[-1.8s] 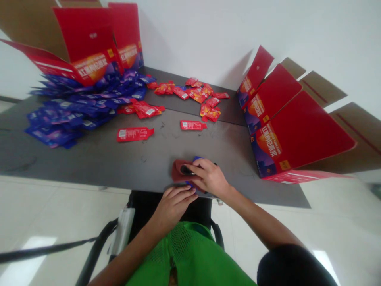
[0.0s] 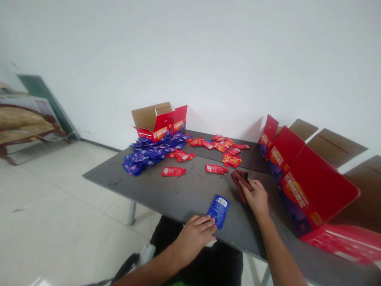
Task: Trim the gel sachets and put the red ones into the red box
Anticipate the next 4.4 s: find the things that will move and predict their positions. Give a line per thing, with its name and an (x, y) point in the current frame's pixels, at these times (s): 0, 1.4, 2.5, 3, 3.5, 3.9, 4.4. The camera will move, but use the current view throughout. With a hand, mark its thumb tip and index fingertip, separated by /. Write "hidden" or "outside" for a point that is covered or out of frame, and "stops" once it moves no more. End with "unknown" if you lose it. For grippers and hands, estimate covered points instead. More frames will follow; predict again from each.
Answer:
black tool with brown cloth: (242, 183) (238, 183) hidden hidden (215, 182) stops
blue gel sachet: (218, 211) (201, 176) (178, 135) (177, 134) hidden hidden hidden
left hand: (215, 239)/(218, 228) (203, 174)/(201, 175) (179, 133)/(177, 132) (177, 133)/(174, 133) unknown

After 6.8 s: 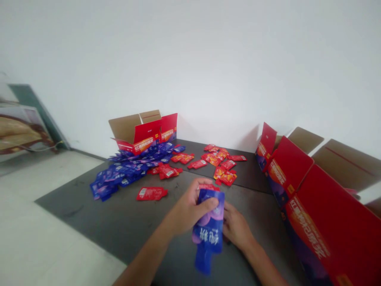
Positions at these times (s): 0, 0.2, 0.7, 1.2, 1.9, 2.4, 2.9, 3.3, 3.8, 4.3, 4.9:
black tool with brown cloth: hidden (214, 210) (216, 211) (220, 205) (191, 212) (190, 214) (187, 214) (209, 197) (213, 201) (216, 202) (184, 224)
blue gel sachet: (209, 226) (190, 250) (190, 245) (189, 245) (187, 244) (185, 246) (186, 245) (188, 244) (192, 236) (190, 243) (186, 250)
left hand: (216, 200)/(211, 184) (198, 229)/(196, 210) (196, 237)/(193, 210) outside outside/(184, 284) outside/(183, 285) outside/(183, 285) (186, 271)/(185, 242) (186, 258)/(187, 249) (179, 263)/(182, 244) outside/(185, 280)

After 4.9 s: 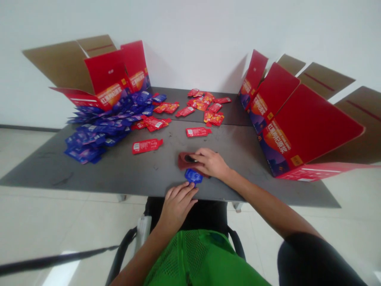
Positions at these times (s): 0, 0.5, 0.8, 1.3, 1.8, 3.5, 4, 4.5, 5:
black tool with brown cloth: (188, 160) (187, 156) (177, 174) (179, 165) (182, 157) (202, 140) (193, 146) stops
blue gel sachet: (193, 175) (194, 174) (197, 161) (192, 181) (194, 176) (164, 95) (160, 96) stops
left hand: (195, 199)/(197, 189) (195, 199)/(198, 189) (195, 199)/(198, 190) (195, 199)/(198, 189) (195, 199)/(199, 189) (164, 94)/(164, 96) (161, 91)/(158, 92) (157, 94)/(153, 94) (158, 96)/(153, 94)
right hand: (193, 164)/(188, 157) (191, 162)/(187, 154) (186, 172)/(180, 164) (188, 167)/(183, 159) (189, 162)/(184, 154) (205, 141)/(202, 137) (198, 151)/(193, 144) (197, 156)/(191, 146) (196, 155)/(191, 146)

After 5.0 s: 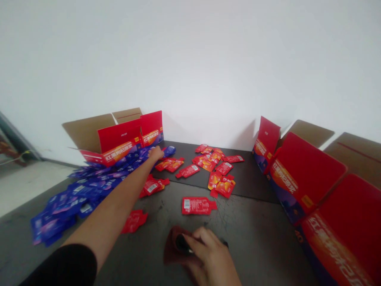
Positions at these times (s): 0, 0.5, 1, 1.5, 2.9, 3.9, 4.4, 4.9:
black tool with brown cloth: (180, 245) (180, 249) (176, 250) (179, 239) (203, 226) (211, 240) (181, 266) (180, 256)
left hand: (164, 152)/(160, 150) (185, 156)/(184, 151) (215, 159)/(212, 155) (207, 156)/(203, 153) (230, 280)/(229, 280) outside outside outside
right hand: (185, 259)/(179, 240) (184, 262)/(180, 244) (178, 268)/(177, 243) (171, 246)/(178, 241) (210, 235)/(206, 226) (210, 243)/(208, 225) (183, 283)/(182, 258) (180, 273)/(181, 249)

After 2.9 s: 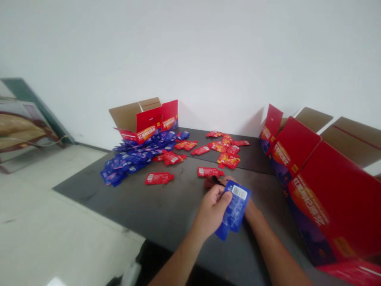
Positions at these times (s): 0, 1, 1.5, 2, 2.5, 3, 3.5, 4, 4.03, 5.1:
black tool with brown cloth: (214, 182) (220, 189) (202, 191) (200, 192) (195, 192) (196, 190) (199, 189) (198, 187) (197, 188) (224, 179)
blue gel sachet: (235, 207) (195, 220) (192, 221) (191, 222) (191, 223) (191, 221) (192, 222) (193, 220) (193, 220) (200, 217)
left hand: (232, 191)/(231, 197) (194, 245)/(198, 225) (186, 261)/(193, 248) (185, 259)/(192, 248) (185, 259)/(192, 248) (185, 259)/(192, 248) (185, 259)/(192, 248) (185, 258)/(192, 248) (185, 258)/(192, 248) (202, 231)/(197, 209)
right hand: (219, 187)/(216, 183) (219, 189)/(218, 181) (204, 197)/(202, 189) (201, 199)/(200, 190) (197, 199)/(196, 189) (197, 197)/(197, 188) (201, 195)/(200, 186) (200, 195)/(200, 186) (198, 197)/(198, 187) (226, 182)/(225, 175)

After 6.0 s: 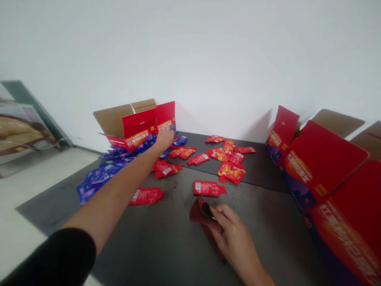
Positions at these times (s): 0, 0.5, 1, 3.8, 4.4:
black tool with brown cloth: (204, 214) (199, 219) (200, 218) (215, 210) (219, 215)
blue gel sachet: hidden hidden hidden (232, 264) (191, 264)
left hand: (172, 135)/(173, 134) (168, 138)/(167, 135) (169, 142)/(167, 138) (223, 263)/(219, 234) (185, 279)/(191, 250)
right hand: (209, 223)/(204, 211) (209, 233)/(199, 213) (205, 228)/(200, 213) (220, 216)/(216, 207) (220, 216)/(217, 204)

